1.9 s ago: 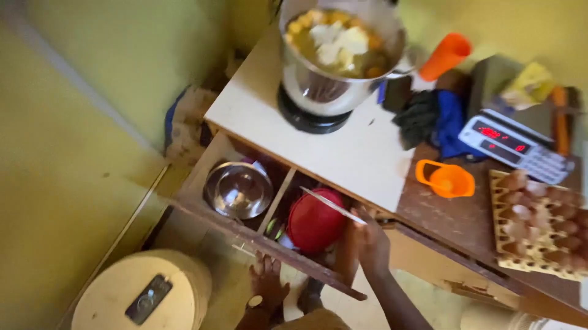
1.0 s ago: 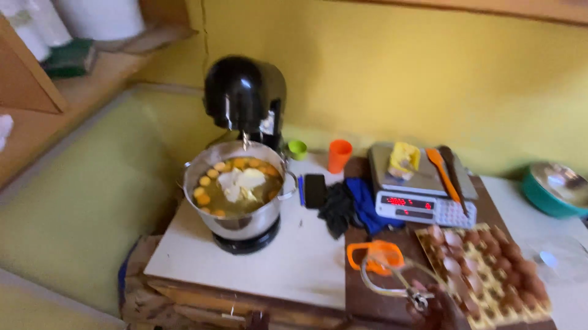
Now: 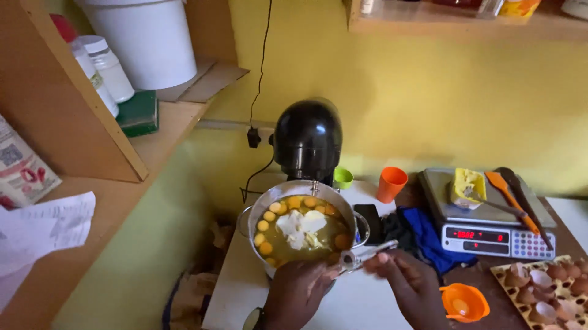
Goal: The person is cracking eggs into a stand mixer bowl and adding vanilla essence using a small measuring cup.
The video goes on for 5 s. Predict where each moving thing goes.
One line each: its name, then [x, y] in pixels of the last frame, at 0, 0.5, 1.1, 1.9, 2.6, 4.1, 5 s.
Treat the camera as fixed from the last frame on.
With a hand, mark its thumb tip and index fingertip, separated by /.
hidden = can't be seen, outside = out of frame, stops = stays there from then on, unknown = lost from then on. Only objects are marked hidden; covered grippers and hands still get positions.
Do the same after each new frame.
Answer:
metal flat beater paddle: [360, 257] [323, 216] [308, 214] [308, 219] [308, 220] [308, 215] [310, 215]
left hand: [333, 272]/[326, 279] [307, 227]/[308, 218] [300, 224]/[298, 223] [304, 214]/[299, 227] [303, 217]/[301, 230] [317, 221]/[317, 222] [332, 242]/[323, 208]
right hand: [384, 259]/[378, 261] [343, 204]/[335, 190] [323, 216]/[317, 196] [318, 219]/[311, 202] [316, 212]/[309, 218] [315, 202]/[323, 209] [325, 213]/[318, 192]

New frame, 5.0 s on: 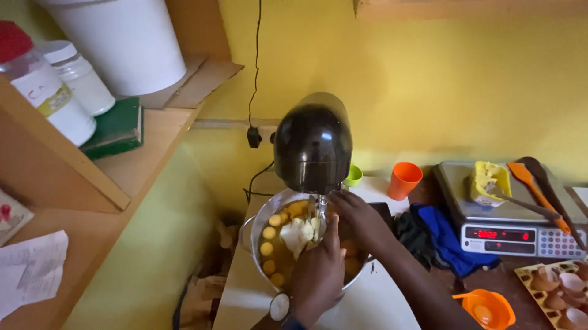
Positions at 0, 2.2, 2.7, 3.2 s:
metal flat beater paddle: [320, 223] [303, 225] stops
yellow egg tray with eggs and shells: [557, 293] outside outside outside
right hand: [335, 218]/[327, 196] outside outside outside

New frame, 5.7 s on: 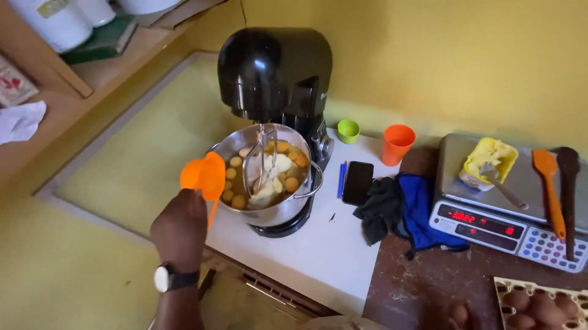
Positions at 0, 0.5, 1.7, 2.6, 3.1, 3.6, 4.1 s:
orange measuring cup with loop handle: [204, 178] [218, 151] [391, 281] stops
brown egg: [458, 313] outside [437, 305] [394, 275] [391, 275] [396, 273] [394, 278]
left hand: [195, 193]/[194, 209] [216, 172]/[203, 187] [370, 276]/[371, 293] [394, 279]/[397, 265] [390, 283]/[397, 268] [391, 282]/[395, 274] [390, 280]/[391, 263]
right hand: [509, 321]/[509, 329] outside [432, 320]/[433, 293] [394, 281]/[400, 264] [395, 285]/[400, 268] [403, 287]/[400, 276] [402, 284]/[408, 277]

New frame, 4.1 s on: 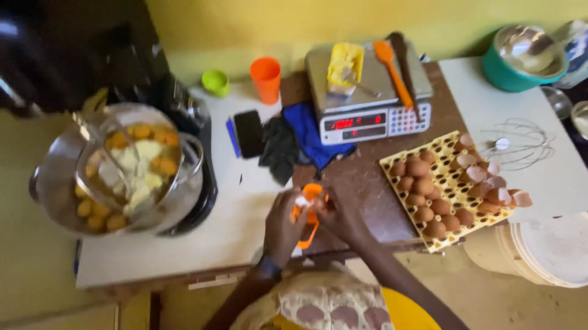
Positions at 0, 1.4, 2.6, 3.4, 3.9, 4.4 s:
orange measuring cup with loop handle: [310, 205] [266, 189] [129, 162] [309, 202] stops
brown egg: hidden [422, 191] [411, 198] [367, 203] [338, 196] [311, 196]
left hand: [306, 205]/[301, 191] [243, 208]/[252, 216] [120, 197]/[128, 200] [290, 214]/[299, 219] [301, 205]/[302, 191] [312, 200]/[311, 187]
right hand: [318, 202]/[321, 194] [410, 193]/[425, 186] [404, 203]/[415, 187] [364, 211]/[373, 191] [340, 201]/[343, 185] [315, 200]/[316, 184]

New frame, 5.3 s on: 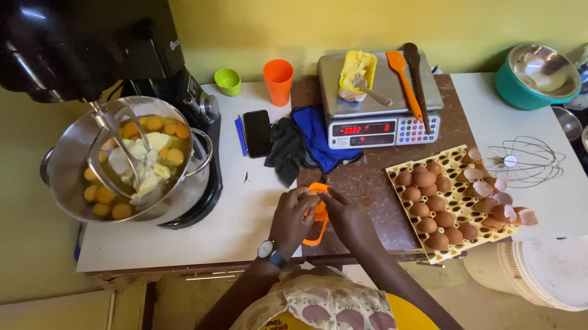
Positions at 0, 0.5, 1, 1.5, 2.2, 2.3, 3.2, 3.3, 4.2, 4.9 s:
orange measuring cup with loop handle: [317, 204] [317, 204] [317, 204] [318, 203] [310, 204] [302, 201] [135, 156] [133, 156] [260, 177] [319, 204]
brown egg: [314, 196] [325, 185] [322, 200] [461, 199] hidden hidden [450, 202] stops
brown egg: [424, 179] [424, 179] [424, 179] [424, 179] [422, 178] [421, 186] [398, 208] [392, 209] [371, 220] [346, 208]
left hand: [312, 208]/[316, 197] [322, 196]/[326, 181] [320, 204]/[320, 200] [310, 214]/[300, 205] [293, 213]/[300, 225] [281, 212]/[291, 221] [143, 189]/[133, 204] [134, 188]/[129, 197] [239, 210]/[249, 210] [304, 208]/[303, 197]
right hand: [328, 207]/[320, 196] [333, 193]/[327, 176] [323, 203]/[323, 186] [444, 189]/[462, 190] [415, 188]/[423, 173] [414, 194]/[424, 181] [395, 214]/[398, 196] [395, 212]/[391, 198] [371, 222]/[368, 220] [353, 217]/[357, 195]

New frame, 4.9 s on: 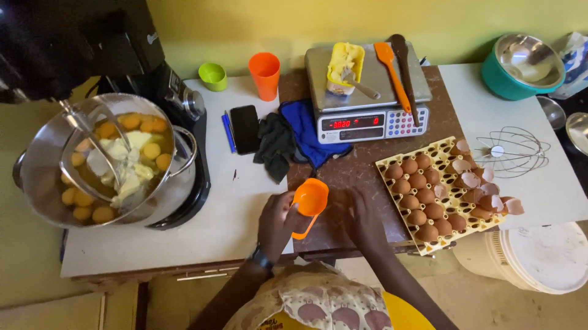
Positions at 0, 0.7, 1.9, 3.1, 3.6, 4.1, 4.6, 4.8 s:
orange measuring cup with loop handle: [311, 198] [312, 197] [312, 197] [280, 182] [102, 152] [119, 154] [105, 164] [126, 159]
brown egg: [338, 201] [312, 195] [332, 207] hidden hidden hidden [450, 210] [450, 210]
brown egg: hidden hidden hidden [429, 164] [410, 185] [406, 187] [389, 194] [378, 199]
left hand: [296, 202]/[294, 191] [311, 198]/[314, 183] [324, 204]/[322, 202] [252, 195]/[264, 206] [109, 178]/[113, 191] [135, 185]/[125, 198] [103, 197]/[113, 213] [107, 197]/[125, 208]
right hand: [345, 209]/[348, 187] [315, 197]/[316, 182] [328, 212]/[325, 193] [428, 163]/[429, 167] [414, 184]/[413, 178] [412, 186]/[407, 185] [393, 196]/[395, 189] [381, 204]/[381, 189]

